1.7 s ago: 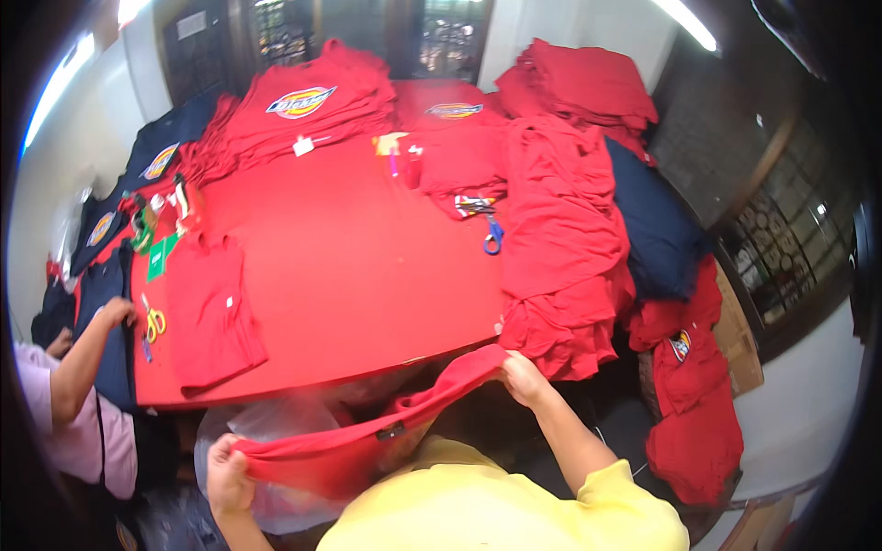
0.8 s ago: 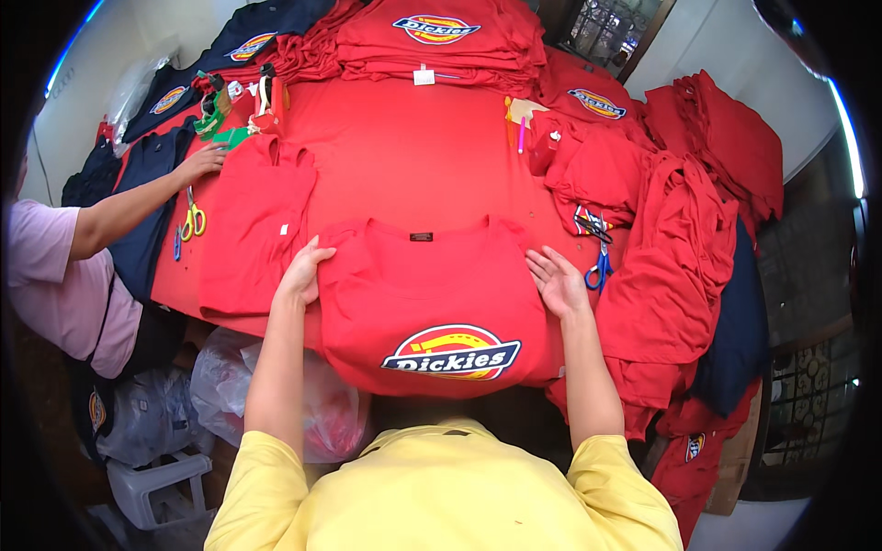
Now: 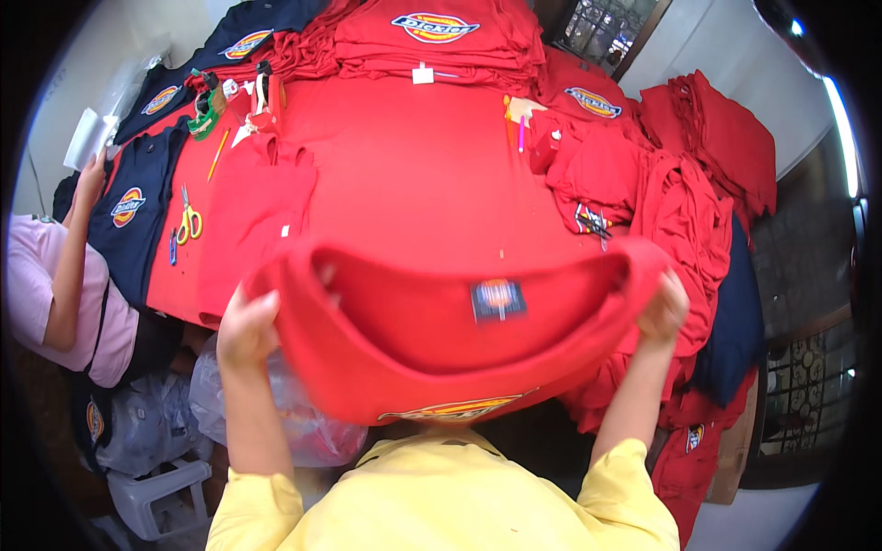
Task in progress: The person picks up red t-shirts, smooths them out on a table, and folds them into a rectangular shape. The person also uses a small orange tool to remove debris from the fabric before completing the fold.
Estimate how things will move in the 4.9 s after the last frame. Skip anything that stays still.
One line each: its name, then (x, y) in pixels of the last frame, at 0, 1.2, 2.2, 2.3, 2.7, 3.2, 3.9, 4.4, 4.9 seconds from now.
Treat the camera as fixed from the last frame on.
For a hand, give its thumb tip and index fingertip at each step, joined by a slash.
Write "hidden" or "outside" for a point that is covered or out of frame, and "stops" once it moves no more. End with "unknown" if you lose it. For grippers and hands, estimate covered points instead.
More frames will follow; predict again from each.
red Dickies tank top: (441, 386) (442, 307) (438, 296) (438, 295) (438, 296) (432, 300) (434, 293) (461, 296) (462, 300)
left hand: (269, 289)/(304, 256) (365, 188)/(352, 187) (414, 235)/(424, 221) (413, 235)/(425, 221) (353, 196)/(347, 181) (333, 191)/(320, 191) (395, 365)/(401, 354) (388, 343)/(394, 325) (386, 344)/(385, 325)
right hand: (661, 280)/(647, 253) (502, 190)/(511, 190) (455, 237)/(439, 219) (453, 237)/(438, 218) (502, 200)/(503, 190) (491, 185)/(495, 177) (381, 163)/(379, 162) (416, 349)/(419, 330) (414, 341)/(423, 330)

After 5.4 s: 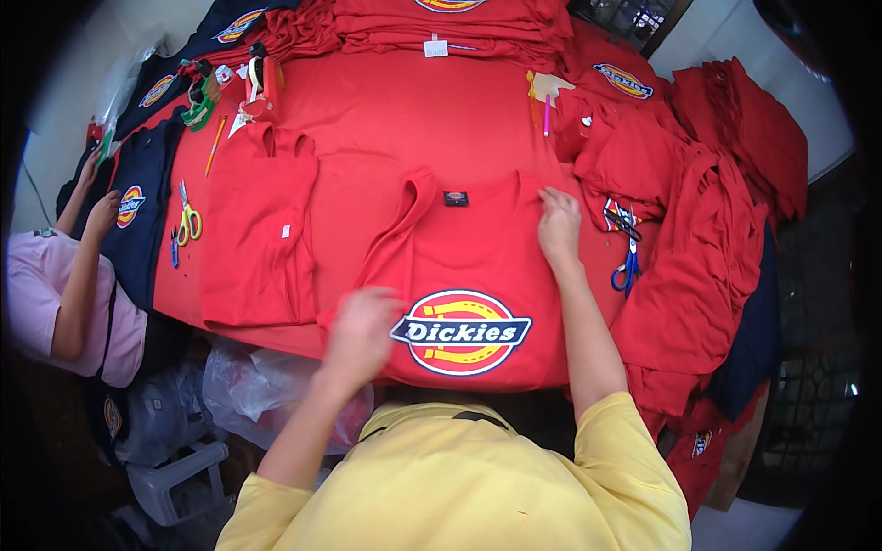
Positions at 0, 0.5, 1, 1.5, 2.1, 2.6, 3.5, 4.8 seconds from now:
red Dickies tank top: (466, 306) (451, 270) (462, 266) (430, 273) (428, 273) (441, 269) (443, 260) (457, 256)
left hand: (388, 322)/(395, 307) (433, 205)/(433, 182) (524, 147)/(525, 142) (464, 315)/(465, 299) (458, 310)/(455, 302) (339, 219)/(334, 205) (379, 127)/(366, 130) (503, 149)/(512, 128)
right hand: (544, 204)/(541, 193) (563, 218)/(564, 212) (538, 314)/(550, 316) (495, 312)/(482, 304) (497, 316)/(502, 307) (505, 239)/(514, 228) (499, 125)/(514, 128) (554, 145)/(536, 141)

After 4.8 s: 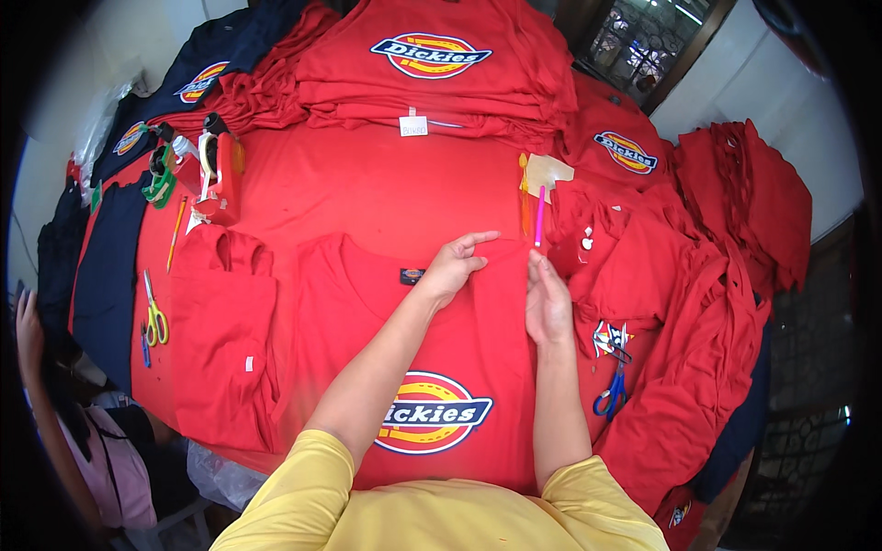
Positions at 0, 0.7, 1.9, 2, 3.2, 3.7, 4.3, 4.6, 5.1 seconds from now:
red Dickies tank top: (430, 386) (417, 385) (428, 405) (429, 407) (390, 393) (396, 353) (391, 370) (396, 382) (391, 378)
left hand: (486, 262)/(498, 233) (337, 264)/(337, 238) (355, 453)/(354, 435) (349, 450)/(350, 431) (191, 265)/(187, 240) (333, 473)/(313, 450) (261, 452)/(258, 439) (254, 456)/(259, 445) (271, 473)/(276, 460)
right hand: (547, 262)/(525, 249) (476, 272)/(500, 241) (371, 421)/(365, 407) (371, 424)/(367, 411) (615, 264)/(622, 250) (510, 453)/(525, 425) (553, 449)/(557, 439) (566, 450)/(565, 441) (572, 450)/(570, 440)

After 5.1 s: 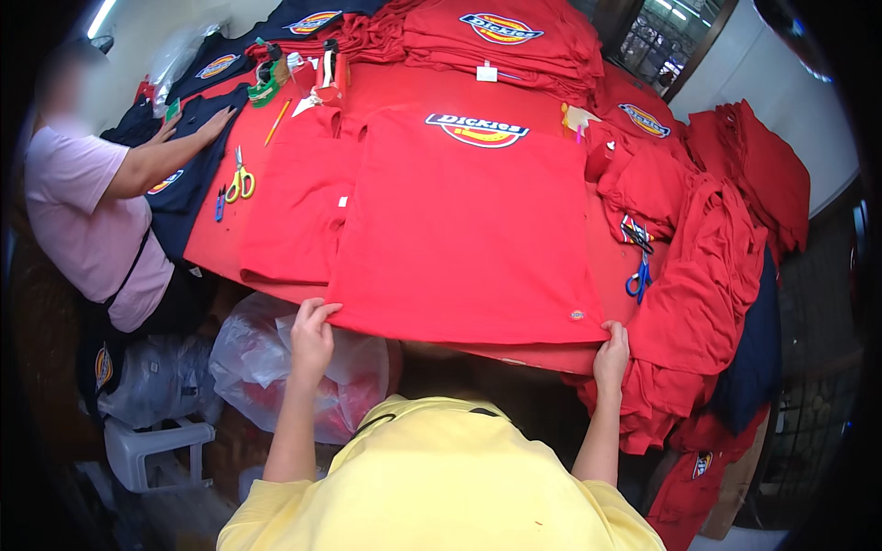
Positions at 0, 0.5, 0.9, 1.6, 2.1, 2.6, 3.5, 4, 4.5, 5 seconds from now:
red Dickies tank top: (469, 225) (484, 220) (482, 224) (467, 239) (472, 237) (443, 234) (437, 226) (432, 220) (474, 207) (495, 219)
left hand: (325, 323)/(337, 305) (406, 338)/(420, 319) (429, 359)/(436, 343) (403, 339)/(388, 326) (348, 328)/(344, 328) (330, 317)/(329, 320) (370, 220)/(358, 222) (383, 192)/(370, 196) (428, 199)/(420, 201) (452, 320)/(439, 321)
right hand: (610, 342)/(608, 329) (607, 343)/(605, 331) (448, 218)/(439, 215) (462, 148)/(443, 140) (467, 103)/(469, 102) (411, 94)/(415, 96) (413, 107)/(412, 103) (412, 103)/(412, 98) (430, 185)/(431, 198) (477, 204)/(476, 212)

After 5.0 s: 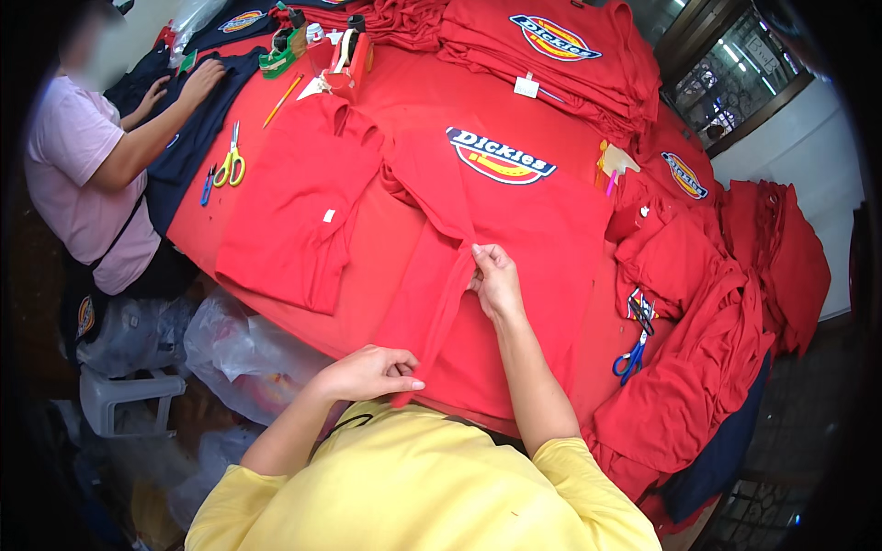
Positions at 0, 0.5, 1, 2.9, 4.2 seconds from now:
red Dickies tank top: (489, 269) (483, 264) (489, 269) (554, 21) (445, 285)
left hand: (417, 373)/(405, 367) (425, 197)/(435, 194) (412, 170)/(424, 167) unknown
right hand: (474, 244)/(471, 252) (456, 195)/(455, 204) (456, 184)/(464, 193) (807, 297)/(813, 272) (496, 371)/(522, 341)

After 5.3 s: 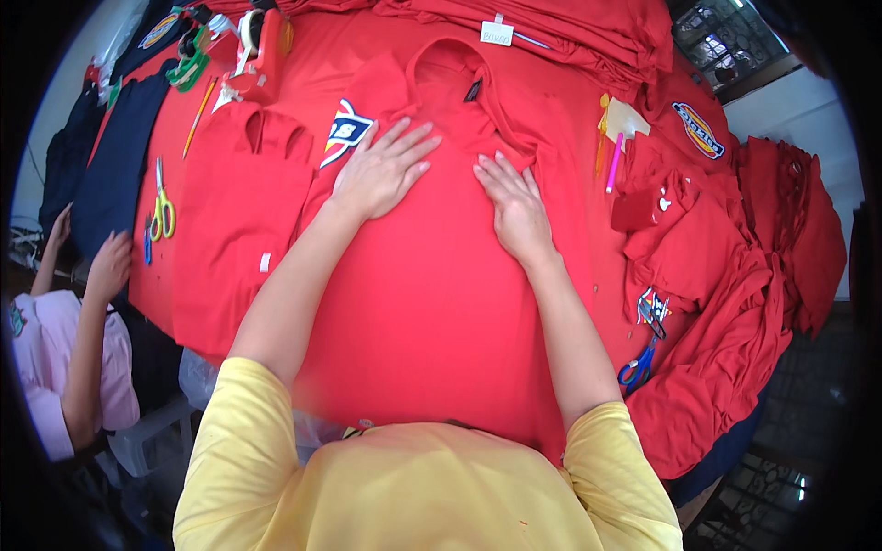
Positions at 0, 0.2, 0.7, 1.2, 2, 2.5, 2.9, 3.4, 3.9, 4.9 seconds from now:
red Dickies tank top: (438, 255) (434, 267) (420, 331) (366, 305) (435, 304) (429, 313) (440, 331) (449, 296) (443, 256) (440, 287)
left hand: (421, 166)/(434, 136) (393, 184)/(397, 150) (290, 380)/(278, 379) (201, 397)/(175, 378) (491, 465)/(499, 448) (315, 350)/(311, 317) (348, 374)/(349, 352) (409, 212)/(411, 182) (403, 141)/(398, 116) (344, 299)/(347, 269)
right hand: (500, 195)/(480, 167) (494, 183)/(478, 159) (365, 267)/(313, 261) (404, 0)/outside (578, 232)/(560, 203) (515, 368)/(544, 339) (522, 368)/(532, 343) (475, 227)/(478, 199) (513, 154)/(528, 141) (513, 328)/(538, 297)

